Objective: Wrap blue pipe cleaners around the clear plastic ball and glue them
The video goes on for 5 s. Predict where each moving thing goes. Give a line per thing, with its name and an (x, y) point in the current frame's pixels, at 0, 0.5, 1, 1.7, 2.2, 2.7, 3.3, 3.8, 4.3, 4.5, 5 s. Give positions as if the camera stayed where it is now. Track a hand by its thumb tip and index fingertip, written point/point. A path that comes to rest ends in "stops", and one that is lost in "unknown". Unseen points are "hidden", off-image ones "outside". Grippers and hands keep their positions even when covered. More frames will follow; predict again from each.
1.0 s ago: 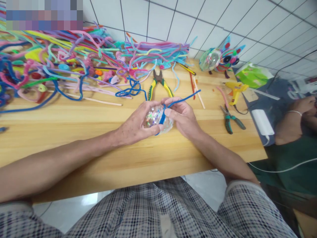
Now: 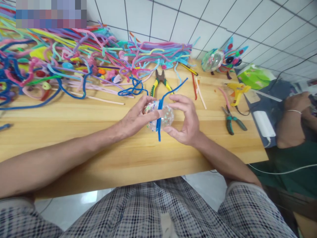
blue pipe cleaner: (160, 106) (162, 108) (165, 112) (164, 114) (163, 110) stops
left hand: (162, 113)/(158, 104) (161, 114)/(156, 100) (159, 131)/(171, 105) (165, 133)/(170, 107) (161, 126)/(165, 108) (160, 125)/(164, 108) (166, 133)/(165, 106) (163, 132)/(163, 104) stops
right hand: (161, 132)/(167, 109) (158, 126)/(161, 105) (163, 118)/(165, 101) (162, 109)/(162, 109) (175, 99)/(178, 96) (210, 94)/(210, 94) (231, 100)/(230, 101) (209, 100)/(208, 100) (202, 94)/(201, 94) (200, 94)/(198, 93) (233, 110)/(232, 110)

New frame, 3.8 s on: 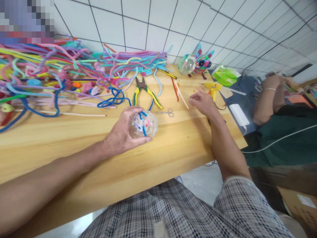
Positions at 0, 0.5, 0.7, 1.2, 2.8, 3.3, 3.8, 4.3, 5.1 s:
yellow hot glue gun: (213, 88) (213, 88) (213, 88) (213, 88) (194, 104) (167, 114) (160, 115) (154, 114) (138, 112)
right hand: (189, 100)/(189, 100) (182, 96)/(182, 95) (181, 96)/(179, 95) (211, 106)/(210, 107) (185, 115)/(183, 107) (180, 122)/(169, 123) (173, 124)/(171, 124) (172, 123)/(171, 124) (171, 124)/(174, 125)

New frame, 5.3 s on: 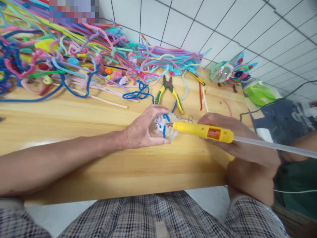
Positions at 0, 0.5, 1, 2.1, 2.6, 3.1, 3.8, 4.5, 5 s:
clear plastic ball with colorful filling: (164, 127) (165, 127) (165, 127) (165, 126) (166, 127) (166, 128) (167, 132) (169, 133) (169, 133)
blue pipe cleaner: (167, 118) (167, 118) (167, 118) (166, 118) (166, 117) (167, 120) (170, 117) (175, 116) (184, 117)
yellow hot glue gun: (204, 132) (205, 132) (205, 130) hidden (265, 116) (259, 121) stops
left hand: (168, 143)/(171, 115) (169, 144)/(171, 115) (168, 143)/(171, 115) (167, 141)/(170, 115) (166, 142)/(171, 114) (169, 144)/(173, 115) (165, 147)/(176, 126) (166, 149)/(179, 129) (166, 148)/(180, 128)
right hand: (201, 136)/(201, 137) (201, 136)/(202, 138) (200, 134)/(202, 135) (230, 119)/(230, 116) (240, 114)/(239, 111) unknown

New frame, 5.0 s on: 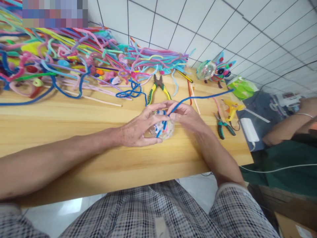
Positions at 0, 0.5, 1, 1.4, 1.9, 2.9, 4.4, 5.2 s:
blue pipe cleaner: (173, 110) (174, 114) (174, 117) (174, 116) (175, 115) (172, 117) (170, 117) (170, 118)
left hand: (160, 141)/(171, 119) (161, 140)/(169, 114) (160, 139)/(169, 115) (161, 140)/(169, 114) (161, 141)/(172, 116) (162, 135)/(170, 116) stops
right hand: (168, 117)/(167, 115) (171, 116)/(172, 114) (168, 124)/(168, 121) (167, 121)/(168, 121) (168, 122)/(168, 121) (165, 121)/(166, 120) (163, 123)/(167, 112) (163, 123)/(165, 110)

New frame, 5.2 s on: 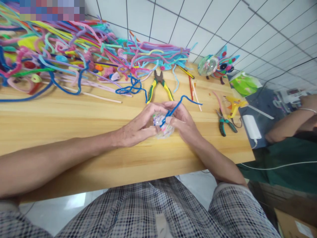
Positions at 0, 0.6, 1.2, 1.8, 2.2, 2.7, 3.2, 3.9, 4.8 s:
clear plastic ball with colorful filling: (162, 124) (162, 124) (164, 123) (163, 122) (162, 121) (166, 114) stops
left hand: (163, 131)/(167, 115) (164, 132)/(168, 116) (162, 132)/(168, 113) (160, 132)/(169, 115) (159, 129)/(169, 114) (161, 126)/(163, 116) (157, 122)/(157, 125) (157, 121)/(158, 125) (155, 123)/(157, 126)
right hand: (164, 119)/(166, 106) (162, 119)/(165, 106) (166, 117)/(171, 111) (165, 119)/(169, 111) (165, 119)/(165, 105) (165, 117)/(170, 102) (163, 117)/(170, 102) (159, 117)/(168, 101) (157, 117)/(168, 102)

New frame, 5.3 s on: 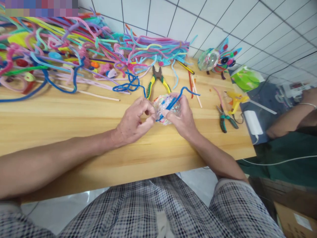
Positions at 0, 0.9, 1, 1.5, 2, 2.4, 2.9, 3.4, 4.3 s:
clear plastic ball with colorful filling: (166, 109) (162, 111) (162, 111) (155, 102) (154, 104) (154, 104) (155, 105) (156, 108) (159, 111)
blue pipe cleaner: (173, 104) (169, 104) (170, 104) (157, 93) (159, 97) (157, 96) (158, 97) (160, 100) (164, 105)
left hand: (153, 116)/(152, 119) (162, 125)/(168, 95) (161, 123)/(167, 97) (156, 110)/(151, 88) (157, 113)/(151, 92) (155, 111)/(150, 90) (158, 113)/(150, 92) (160, 118)/(154, 94) (159, 125)/(162, 100)
right hand: (160, 111)/(168, 96) (159, 116)/(161, 96) (159, 115)/(162, 95) (160, 116)/(161, 115) (163, 116)/(162, 121) (161, 117)/(160, 117) (162, 117)/(160, 121) (178, 95)/(178, 103) (160, 111)/(162, 98)

